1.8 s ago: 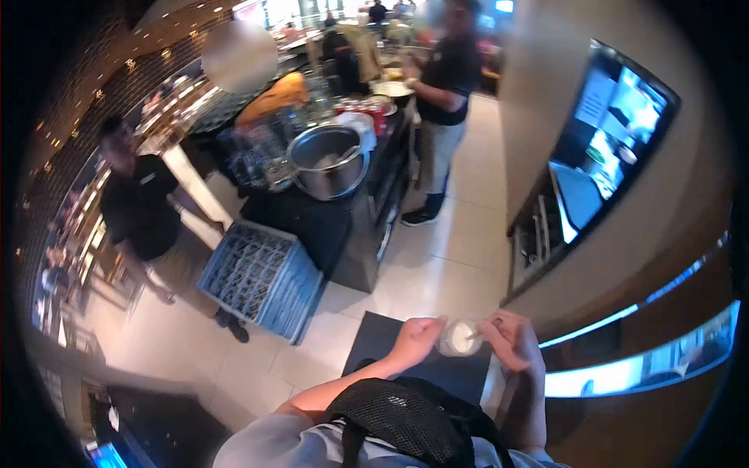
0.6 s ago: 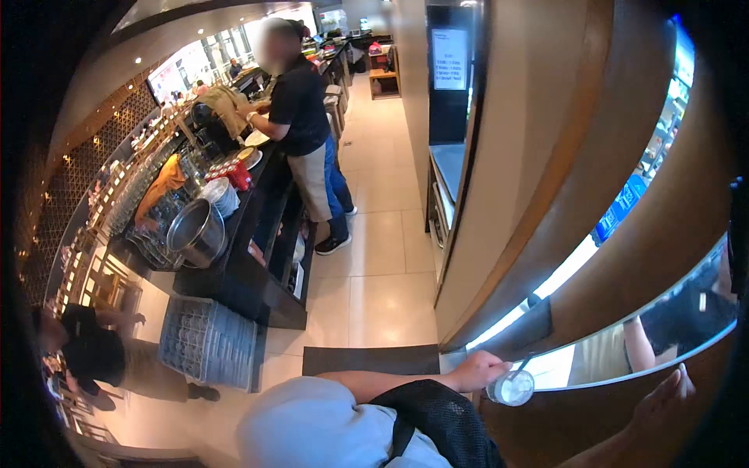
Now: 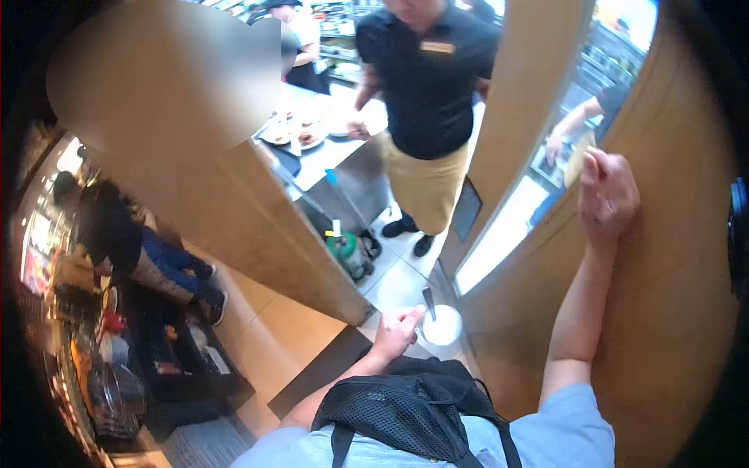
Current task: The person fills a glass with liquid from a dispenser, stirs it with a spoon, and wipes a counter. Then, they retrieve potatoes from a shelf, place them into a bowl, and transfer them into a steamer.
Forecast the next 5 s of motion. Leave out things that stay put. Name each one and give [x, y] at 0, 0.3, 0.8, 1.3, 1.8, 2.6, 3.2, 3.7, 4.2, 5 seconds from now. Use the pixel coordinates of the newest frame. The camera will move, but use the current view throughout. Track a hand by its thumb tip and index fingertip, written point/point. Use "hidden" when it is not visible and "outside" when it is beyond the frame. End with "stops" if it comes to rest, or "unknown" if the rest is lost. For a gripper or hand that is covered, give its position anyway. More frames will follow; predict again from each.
clear glass mug: [441, 325] [488, 299] [554, 249] [572, 231] [531, 229] [472, 142] [497, 89] [513, 75] [522, 68] [560, 73]
metal spoon: [431, 305] [472, 285] [517, 248] [552, 216] [510, 218] [451, 156] [477, 94] [517, 67] [526, 61] [566, 70]
wooden swing door with window: [573, 246] [597, 253] [619, 225] [613, 183] [615, 158] [616, 114] [616, 114] [616, 114] [616, 114] hidden
left hand: [420, 310]/[420, 328] [461, 288]/[464, 304] [534, 243]/[529, 258] [544, 227]/[546, 246] [505, 227]/[510, 236] [450, 157]/[459, 166] [475, 93]/[482, 101] [502, 80]/[504, 86] [517, 74]/[514, 78] [553, 77]/[551, 81]
right hand: [590, 159]/[592, 156] [617, 148]/[621, 149] [659, 162]/[657, 159] [629, 124]/[623, 119] [609, 225]/[599, 216] [538, 91]/[525, 89] [493, 70]/[484, 68] [513, 65]/[516, 66] [527, 60]/[527, 62] [565, 68]/[565, 71]

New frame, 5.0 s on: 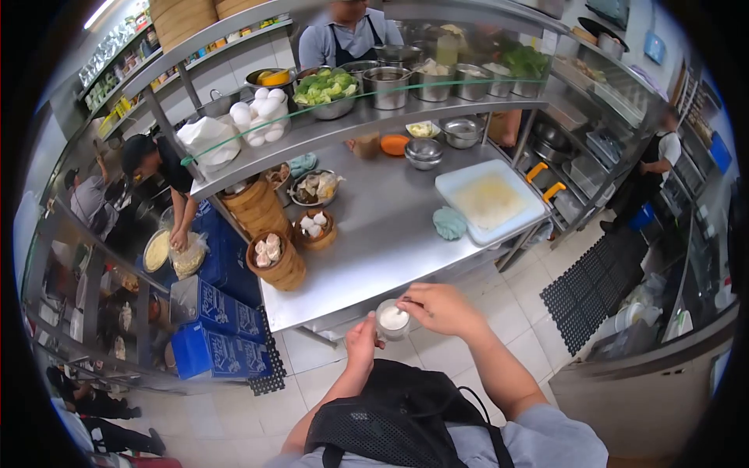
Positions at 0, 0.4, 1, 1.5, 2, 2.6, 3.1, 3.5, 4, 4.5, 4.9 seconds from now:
clear glass mug: [392, 318] [381, 250] [370, 214] stops
metal spoon: [404, 305] [389, 240] [378, 201] [374, 198] [367, 191] [367, 188] [366, 186] [366, 184] [367, 201] [368, 197] [369, 195]
left hand: [371, 313]/[378, 329] [363, 249]/[366, 269] [358, 219]/[364, 230] [342, 259]/[335, 250] [344, 262]/[337, 253] [363, 219]/[351, 198] [375, 219]/[363, 197] [370, 226]/[358, 210] [366, 231]/[353, 215] [355, 260]/[346, 245] [354, 259]/[345, 244]
right hand: [402, 311]/[402, 308] [386, 241]/[390, 243] [378, 201]/[380, 205] [373, 195]/[379, 202] [365, 191]/[366, 195] [364, 197]/[364, 200] [368, 194]/[370, 198] [369, 182]/[368, 186] [369, 201]/[370, 203] [372, 200]/[374, 202] [369, 191]/[372, 195]

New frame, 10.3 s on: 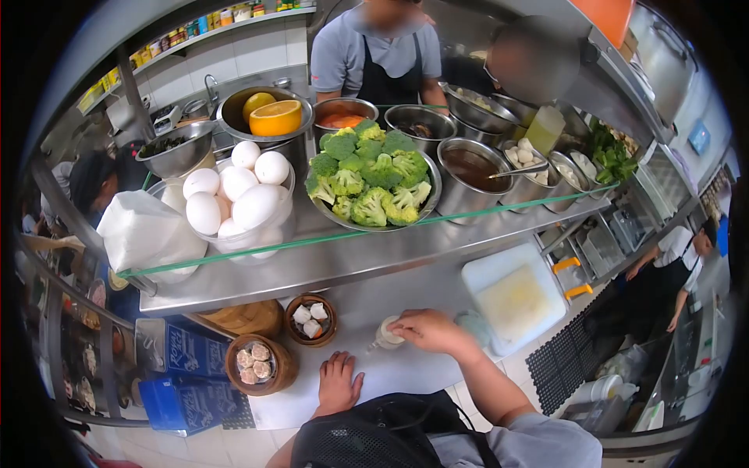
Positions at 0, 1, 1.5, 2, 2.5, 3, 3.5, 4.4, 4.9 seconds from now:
metal spoon: hidden [396, 321] [402, 319] [404, 322] [408, 325] [402, 332] [401, 326] [411, 324] [419, 322]
right hand: [400, 329]/[398, 325] [405, 328]/[403, 324] [405, 327]/[400, 323] [405, 330]/[401, 327] [408, 334]/[404, 331] [401, 336]/[397, 332] [405, 331]/[401, 327] [410, 335]/[404, 329] [424, 326]/[420, 323]

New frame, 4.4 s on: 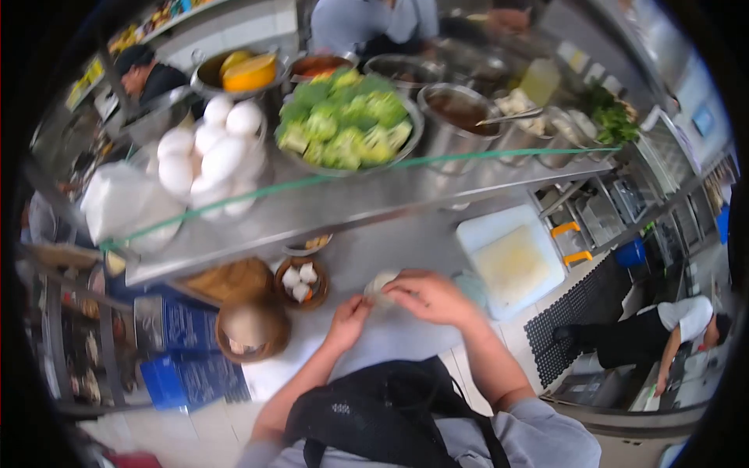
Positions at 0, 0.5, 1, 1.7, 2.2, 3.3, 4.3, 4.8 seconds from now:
clear glass mug: [382, 290] [387, 287] [402, 292] [482, 366] [492, 372] [422, 308] [354, 285] [336, 263]
metal spoon: [395, 285] [398, 284] [445, 274] [564, 301] [610, 316] [432, 299] [348, 264] [323, 251]
left hand: [370, 301]/[368, 312] [367, 296]/[359, 317] [376, 301]/[363, 323] [432, 364]/[407, 381] [448, 382]/[416, 398] [400, 312]/[386, 329] [342, 301]/[345, 311] [340, 323]/[316, 304]
right hand: [397, 294]/[392, 288] [409, 283]/[405, 280] [488, 250]/[475, 253] [613, 262]/[597, 271] [651, 267]/[640, 281] [442, 303]/[442, 300] [354, 306]/[357, 271] [339, 284]/[336, 249]

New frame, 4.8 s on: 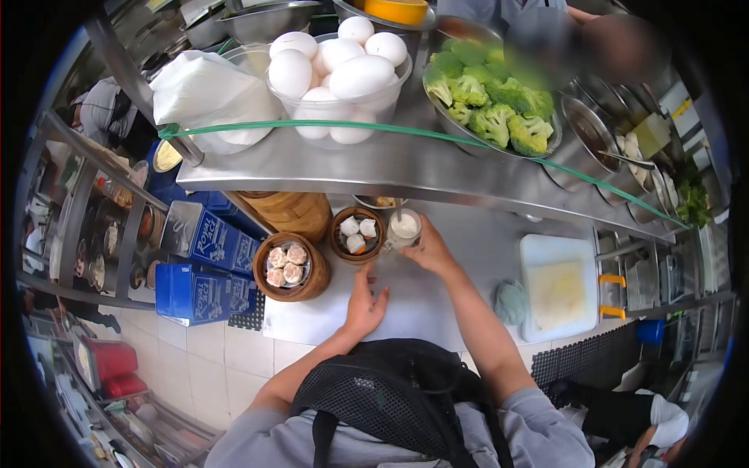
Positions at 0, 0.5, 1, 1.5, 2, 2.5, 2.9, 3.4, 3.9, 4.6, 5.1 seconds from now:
teal cleaning cloth: [510, 302] [510, 302] [510, 302] [510, 302] [512, 280] [512, 245] [450, 281] [508, 351] [512, 270] [551, 311] [712, 274]
left hand: [387, 289]/[371, 262] [380, 278]/[364, 250] [369, 284]/[356, 264] [369, 319]/[368, 297] [371, 320]/[374, 303] [369, 322]/[373, 305] [370, 321]/[373, 305] [373, 322]/[376, 306] [410, 330]/[416, 314] [424, 325]/[424, 310] [443, 316]/[432, 308]
right hand: [400, 251]/[409, 215] [399, 243]/[408, 214] [401, 242]/[409, 209] [486, 259]/[498, 243] [497, 287]/[508, 272] [500, 257]/[512, 239] [438, 301]/[443, 279] [503, 362]/[506, 343] [503, 283]/[512, 264] [561, 331]/[567, 313] [718, 281]/[731, 275]

